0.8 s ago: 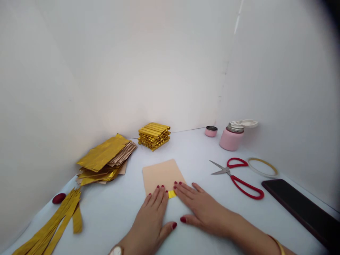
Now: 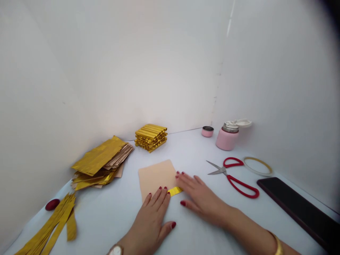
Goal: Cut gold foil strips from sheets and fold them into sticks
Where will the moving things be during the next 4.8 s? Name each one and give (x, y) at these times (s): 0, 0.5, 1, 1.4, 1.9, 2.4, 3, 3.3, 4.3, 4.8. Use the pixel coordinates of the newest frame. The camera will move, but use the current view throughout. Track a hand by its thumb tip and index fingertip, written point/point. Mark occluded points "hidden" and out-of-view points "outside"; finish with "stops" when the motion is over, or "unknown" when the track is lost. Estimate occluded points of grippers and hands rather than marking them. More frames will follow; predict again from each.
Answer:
red-handled scissors: (224, 170) (224, 170) (224, 170) (224, 170) (224, 170) (224, 170) (224, 170) (224, 170) (218, 170) (191, 177)
left hand: (174, 223)/(171, 196) (173, 179)/(175, 169) (162, 177)/(165, 165) (167, 199)/(169, 181) (153, 182)/(152, 171) (173, 174)/(173, 165) (171, 220)/(174, 193) (171, 219)/(174, 192) unknown
right hand: (182, 203)/(176, 180) (178, 219)/(168, 192) (179, 219)/(168, 192) (181, 211)/(173, 186) (177, 220)/(168, 190) (177, 221)/(168, 190) (176, 220)/(167, 190) (187, 194)/(183, 175) (223, 176)/(219, 174) (205, 183)/(189, 176)

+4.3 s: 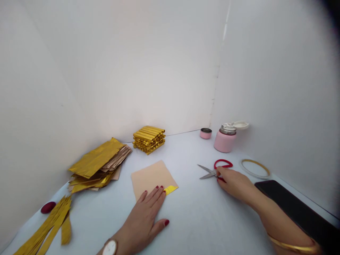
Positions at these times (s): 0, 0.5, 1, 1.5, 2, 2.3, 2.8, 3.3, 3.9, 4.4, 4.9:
red-handled scissors: (216, 173) (188, 179) (187, 182) (187, 183) (188, 183) (189, 183) (191, 184) (192, 181) (189, 182) (186, 186) (185, 186)
right hand: (220, 179)/(217, 177) (201, 186)/(186, 179) (200, 187)/(185, 183) (195, 188)/(184, 183) (193, 187)/(184, 184) (195, 185)/(185, 184) (197, 186)/(186, 186) (198, 184)/(186, 181) (196, 186)/(185, 181) (192, 189)/(182, 185) (192, 190)/(181, 186)

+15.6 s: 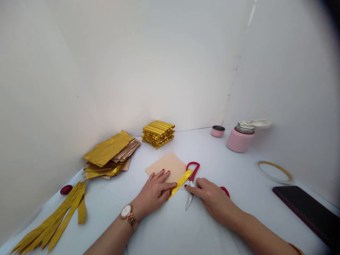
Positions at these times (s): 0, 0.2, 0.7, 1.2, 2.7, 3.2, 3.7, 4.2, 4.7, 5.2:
right hand: (202, 193)/(185, 188) (202, 193)/(185, 189) (201, 194)/(186, 189) (198, 194)/(182, 189) (196, 195)/(183, 192) (198, 195)/(184, 192) (195, 196)/(181, 191) (198, 197)/(184, 194) (195, 195)/(181, 191) (196, 197)/(181, 194)

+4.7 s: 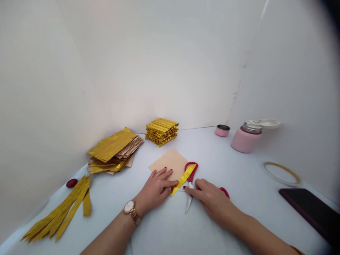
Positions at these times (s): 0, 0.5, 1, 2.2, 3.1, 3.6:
right hand: (199, 194)/(184, 189) (199, 196)/(184, 192) (197, 195)/(184, 190) (196, 198)/(183, 193) (195, 200)/(182, 194) (198, 201)/(183, 198)

